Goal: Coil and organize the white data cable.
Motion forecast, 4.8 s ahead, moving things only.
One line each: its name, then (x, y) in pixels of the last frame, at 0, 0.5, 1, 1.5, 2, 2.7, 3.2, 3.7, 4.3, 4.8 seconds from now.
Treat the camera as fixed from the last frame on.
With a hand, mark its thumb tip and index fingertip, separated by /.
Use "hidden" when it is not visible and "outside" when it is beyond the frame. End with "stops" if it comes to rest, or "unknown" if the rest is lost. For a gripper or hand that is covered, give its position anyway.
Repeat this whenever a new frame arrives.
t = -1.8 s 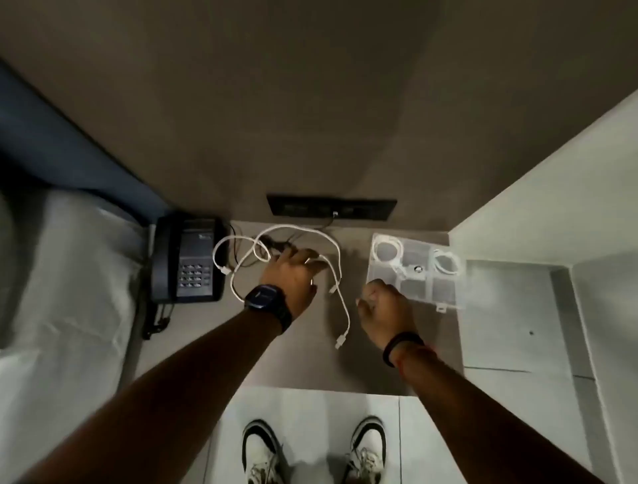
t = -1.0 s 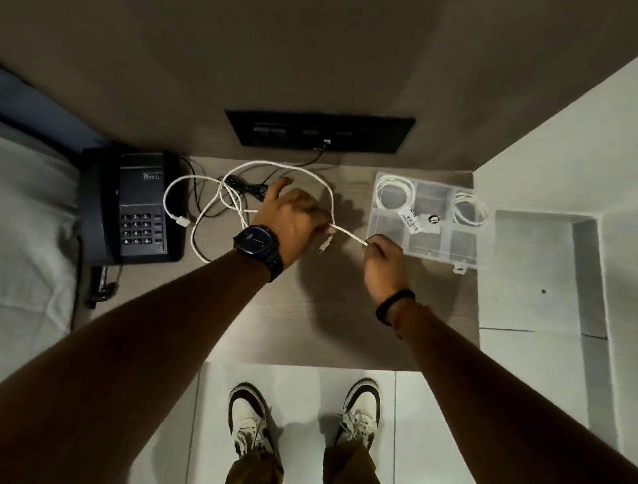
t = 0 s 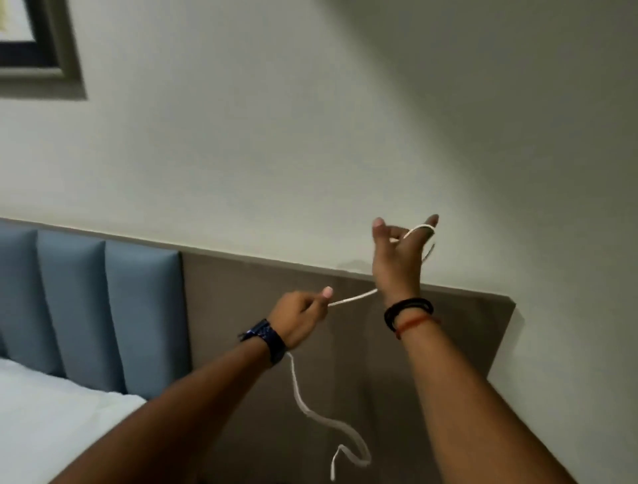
white data cable: (349, 298) (319, 260) (352, 278) (353, 248) (332, 290) (325, 293) (424, 200) (376, 241) (358, 273) (359, 269)
left hand: (329, 285)/(318, 322) (311, 235)/(291, 276) (337, 251)/(300, 281) (337, 253)/(326, 292) (299, 224)/(269, 262) (306, 224)/(269, 264) (366, 269)/(367, 279) (345, 279)/(341, 269) (339, 268)/(333, 262) (347, 264)/(348, 275)
right hand: (378, 220)/(418, 216) (339, 243)/(356, 285) (376, 250)/(402, 275) (382, 157)/(374, 162) (329, 245)/(337, 316) (313, 246)/(332, 320) (417, 172)/(391, 192) (357, 227)/(354, 261) (354, 248)/(356, 282) (374, 252)/(367, 265)

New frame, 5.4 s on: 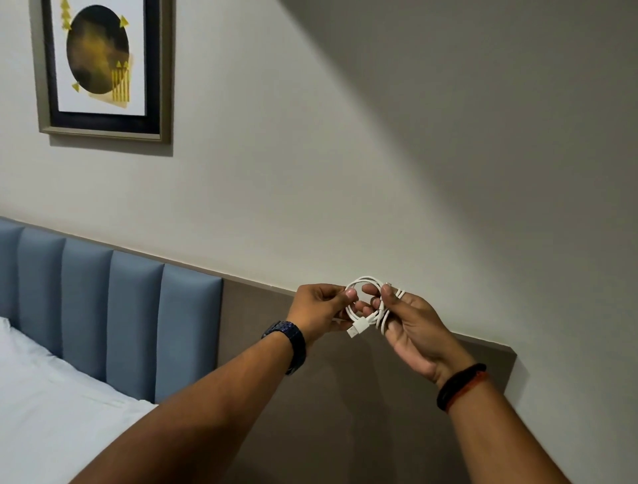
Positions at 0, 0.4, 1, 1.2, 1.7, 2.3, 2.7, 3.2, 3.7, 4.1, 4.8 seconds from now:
white data cable: (368, 302) (378, 308) (373, 311) (368, 311) (360, 308) (355, 304) (357, 312) (373, 319) (368, 322) (363, 314) (348, 310)
left hand: (354, 292)/(357, 299) (363, 290)/(379, 304) (366, 297)/(367, 308) (360, 294)/(363, 305) (347, 295)/(353, 305) (338, 290)/(342, 301) (345, 297)/(346, 313) (360, 306)/(353, 322) (354, 305)/(355, 323) (345, 300)/(352, 317) (328, 292)/(326, 302)
right hand: (383, 286)/(361, 291) (390, 286)/(391, 306) (387, 289)/(376, 310) (385, 296)/(365, 302) (386, 304)/(381, 306) (378, 304)/(391, 296) (363, 311)/(369, 312) (364, 315)/(401, 305) (366, 322)/(365, 320) (365, 342)/(359, 327) (361, 340)/(362, 335)

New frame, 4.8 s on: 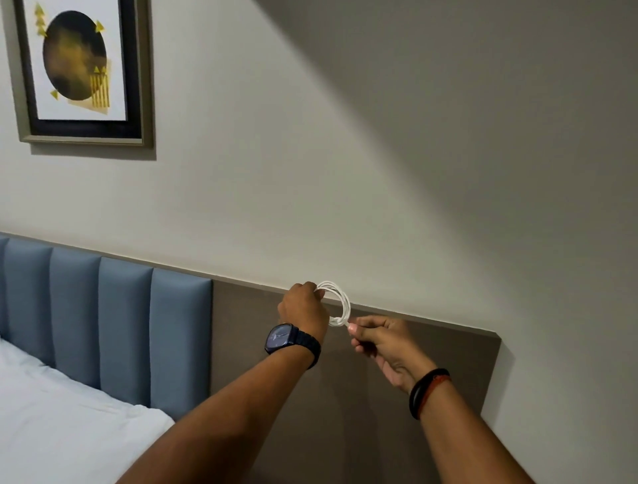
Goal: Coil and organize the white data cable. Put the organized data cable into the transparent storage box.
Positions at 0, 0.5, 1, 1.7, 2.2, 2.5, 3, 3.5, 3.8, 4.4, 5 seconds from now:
white data cable: (333, 303) (336, 321) (343, 425) outside outside outside outside outside outside outside outside
left hand: (313, 287)/(312, 297) (321, 306)/(323, 317) (336, 425)/(334, 428) outside outside outside outside outside outside outside outside
right hand: (346, 332)/(347, 327) (338, 325)/(347, 334) (351, 432)/(356, 426) outside outside outside outside outside outside outside outside

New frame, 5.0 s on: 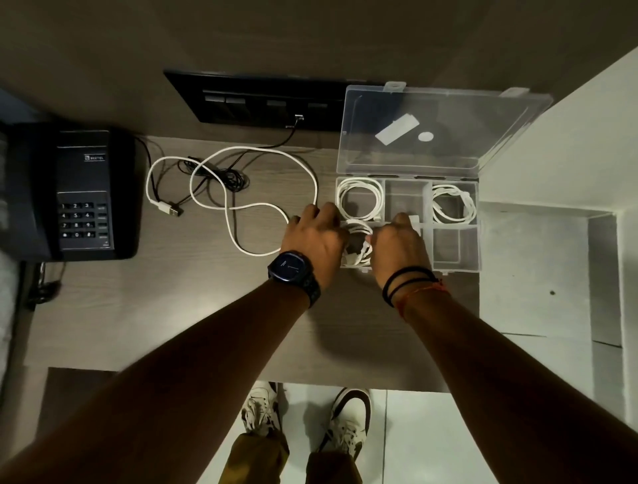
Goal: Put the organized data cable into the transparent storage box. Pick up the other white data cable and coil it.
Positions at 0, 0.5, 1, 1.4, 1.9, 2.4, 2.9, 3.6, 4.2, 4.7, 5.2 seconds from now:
white data cable: (358, 244) (357, 245) (357, 246) (356, 247) (344, 245) (357, 247) (357, 247) hidden hidden hidden hidden
white data cable: (233, 198) (233, 198) (233, 198) (233, 198) (233, 198) (230, 208) outside hidden hidden hidden hidden
left hand: (342, 241)/(345, 228) (337, 248)/(347, 225) (359, 253)/(344, 238) (347, 252)/(340, 228) (268, 268)/(273, 243) (239, 263)/(246, 254) unknown
right hand: (376, 239)/(377, 238) (378, 236)/(378, 235) (367, 241)/(379, 239) (373, 244)/(372, 239) (350, 230)/(349, 219) (273, 267)/(276, 259) unknown

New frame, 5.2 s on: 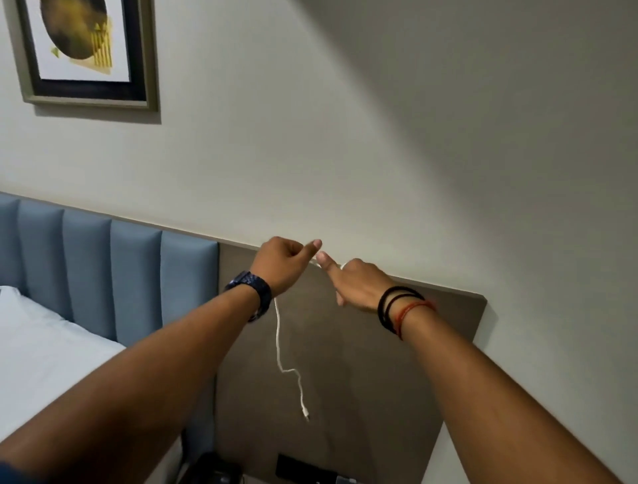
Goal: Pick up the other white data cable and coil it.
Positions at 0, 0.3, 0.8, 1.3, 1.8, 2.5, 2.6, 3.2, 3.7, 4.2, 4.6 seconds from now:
white data cable: (279, 304) (311, 251) (319, 249) (430, 196) (368, 272) (396, 288) (373, 300) (454, 203) (358, 290) (375, 257) (382, 258)
left hand: (319, 238)/(293, 266) (307, 220)/(298, 257) (317, 219)/(283, 249) (339, 242)/(312, 273) (317, 247)/(281, 266) (327, 255)/(286, 274) (319, 245)/(280, 267) (346, 261)/(325, 292) (317, 248)/(313, 253) (356, 260)/(366, 259) (360, 254)/(380, 257)
right hand: (316, 246)/(334, 298) (333, 196)/(331, 227) (342, 248)/(368, 288) (410, 169)/(414, 158) (404, 241)/(399, 247) (431, 271)/(460, 241) (390, 280)/(392, 296) (441, 174)/(436, 169) (356, 245)/(367, 301) (388, 215)/(408, 256) (397, 221)/(416, 261)

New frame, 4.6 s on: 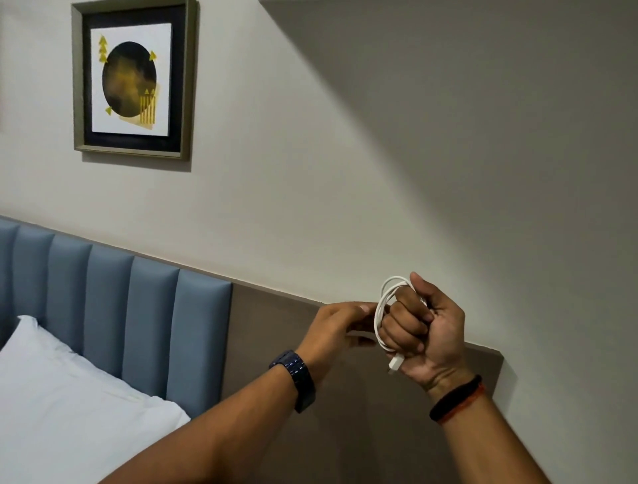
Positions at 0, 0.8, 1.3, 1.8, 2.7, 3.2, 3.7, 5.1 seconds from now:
white data cable: (393, 310) (387, 318) (378, 316) (379, 318) (379, 324) (368, 312) (377, 311) (371, 303)
left hand: (371, 307)/(390, 311) (369, 304)/(375, 314) (365, 301)/(367, 308) (387, 315)/(366, 303) (326, 303)/(330, 302) (347, 308)/(358, 298) (349, 310)/(364, 302) (363, 285)/(363, 292)
right hand: (407, 279)/(426, 318) (405, 287)/(410, 327) (390, 300)/(383, 322) (387, 305)/(382, 323) (396, 304)/(392, 329) (387, 289)/(380, 311) (391, 291)/(387, 311) (385, 323)/(388, 314)

